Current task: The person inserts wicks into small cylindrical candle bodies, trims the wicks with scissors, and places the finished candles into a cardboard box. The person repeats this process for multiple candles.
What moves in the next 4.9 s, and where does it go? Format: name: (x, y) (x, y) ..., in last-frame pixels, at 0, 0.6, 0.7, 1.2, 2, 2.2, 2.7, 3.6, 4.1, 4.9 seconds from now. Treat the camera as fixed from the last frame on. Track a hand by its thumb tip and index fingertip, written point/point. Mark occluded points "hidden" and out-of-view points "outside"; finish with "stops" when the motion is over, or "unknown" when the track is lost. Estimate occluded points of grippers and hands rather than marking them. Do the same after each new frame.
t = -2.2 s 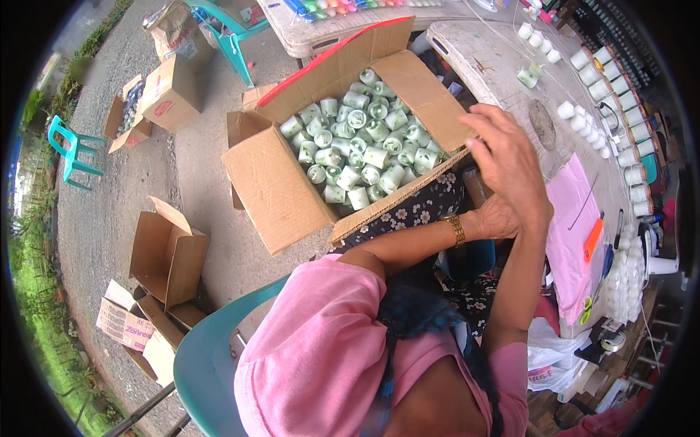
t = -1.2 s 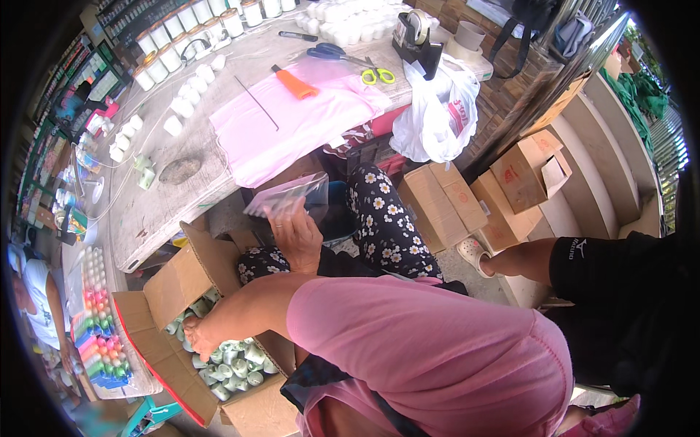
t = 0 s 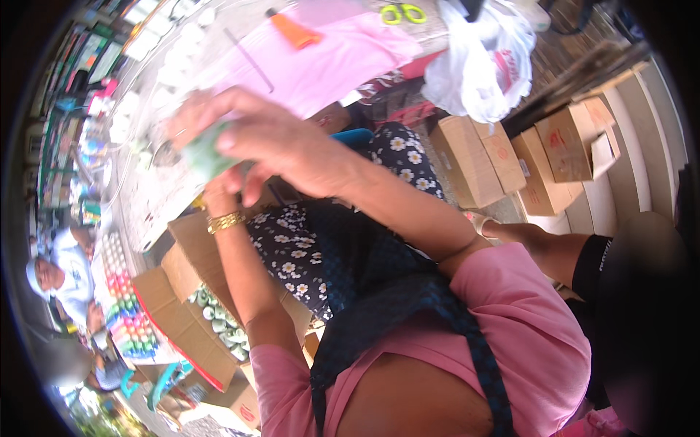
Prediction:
small pale green candle: (210, 151) (245, 80) (246, 86) (245, 73) (273, 20) (270, 20) (246, 63) (254, 82) (251, 71) (225, 89)
left hand: (219, 124)/(210, 108) (252, 112)/(250, 101) (257, 106)/(255, 96) (250, 83)/(247, 72) (243, 73)/(227, 61) (240, 72)/(227, 61) (249, 96)/(253, 85) (236, 94)/(234, 89) (255, 97)/(240, 88) (250, 90)/(238, 88)
right hand: (215, 149)/(200, 133) (247, 85)/(251, 62) (245, 92)/(251, 68) (248, 79)/(250, 57) (277, 21)/(268, 10) (274, 23)/(264, 13) (250, 66)/(249, 41) (260, 92)/(255, 72) (260, 80)/(258, 62) (253, 289)/(242, 292)

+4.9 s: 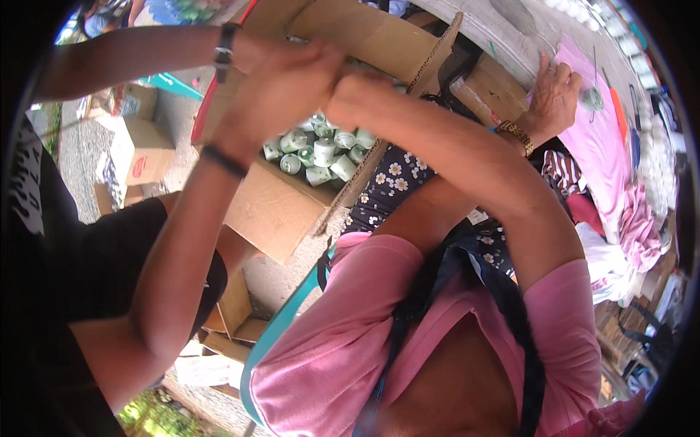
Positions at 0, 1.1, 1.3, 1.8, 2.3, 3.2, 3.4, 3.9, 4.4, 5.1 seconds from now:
clear plastic bag: (590, 98) hidden hidden (582, 94) (585, 90) (589, 82) stops
small pale green candle: hidden (596, 103) (598, 110) (584, 104) (582, 90) (581, 76) stops
small pale green candle: hidden hidden hidden hidden hidden hidden hidden hidden (553, 121) (589, 99)
left hand: (571, 89)/(572, 77) (566, 101)/(566, 86) (565, 93)/(568, 79) (566, 86)/(569, 82) (565, 85)/(568, 78) (558, 104)/(557, 89) (359, 68)/(355, 57) (309, 83)/(312, 71) (557, 95)/(546, 84) (577, 87)/(587, 68)
right hand: (356, 118)/(332, 102) (600, 116)/(608, 94) (596, 119)/(607, 108) (579, 110)/(592, 99) (580, 106)/(590, 101) (599, 113)/(617, 108) (615, 135)/(627, 127) (604, 149)/(614, 135) (540, 131)/(575, 108) (580, 107)/(597, 100)

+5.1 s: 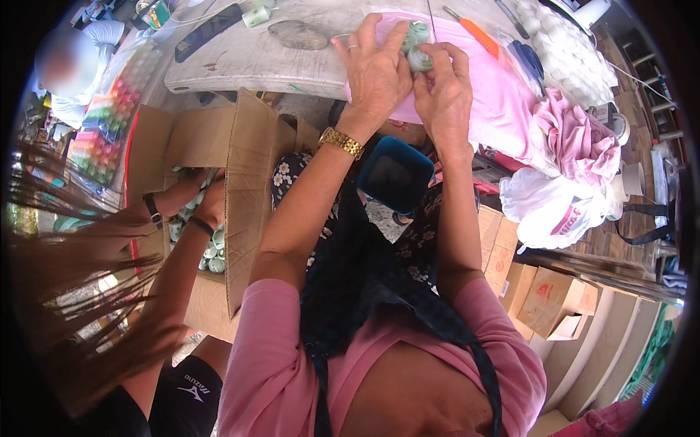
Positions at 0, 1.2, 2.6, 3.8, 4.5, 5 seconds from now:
small pale green candle: (420, 58) (417, 39) stops
small pale green candle: hidden hidden hidden (210, 211) (479, 150) (437, 67)
small pale green candle: hidden hidden hidden (241, 239) (350, 146) (364, 33)
left hand: (405, 55)/(401, 27) (340, 148)/(331, 111) (251, 259)/(247, 235) (264, 249)/(240, 223) (361, 98)/(371, 92) (405, 54)/(380, 45)
right hand: (417, 72)/(427, 51) (410, 75)/(412, 56) (373, 148)/(370, 145) (321, 185)/(313, 175) (465, 152)/(474, 128) (430, 80)/(451, 60)

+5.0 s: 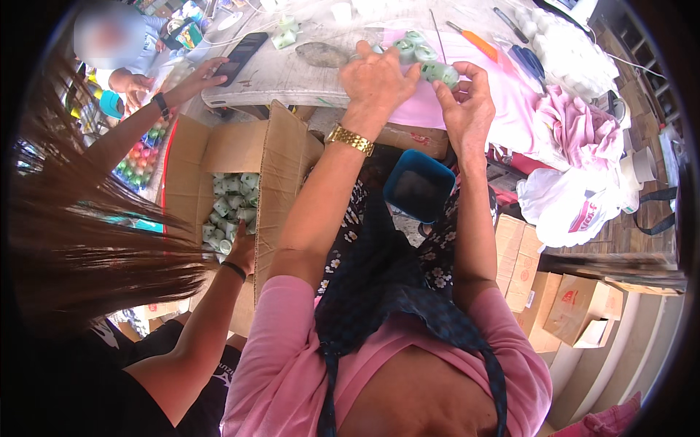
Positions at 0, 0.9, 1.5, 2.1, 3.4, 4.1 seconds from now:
clear plastic bag: (413, 49) (401, 49) (397, 36) (400, 40) (401, 36) (395, 41)
small pale green candle: (440, 73) (413, 65) (400, 48) stops
small pale green candle: (377, 51) (374, 59) (374, 58) (426, 81) (428, 64) (415, 98)
left hand: (414, 67)/(393, 61) (397, 68)/(393, 67) (391, 73)/(393, 64) (406, 98)/(397, 57) (417, 65)/(419, 60) (384, 72)/(377, 39)
right hand: (437, 87)/(453, 68) (414, 74)/(415, 55) (411, 72)/(417, 51) (426, 86)/(440, 65) (423, 65)/(432, 50) (405, 108)/(418, 87)

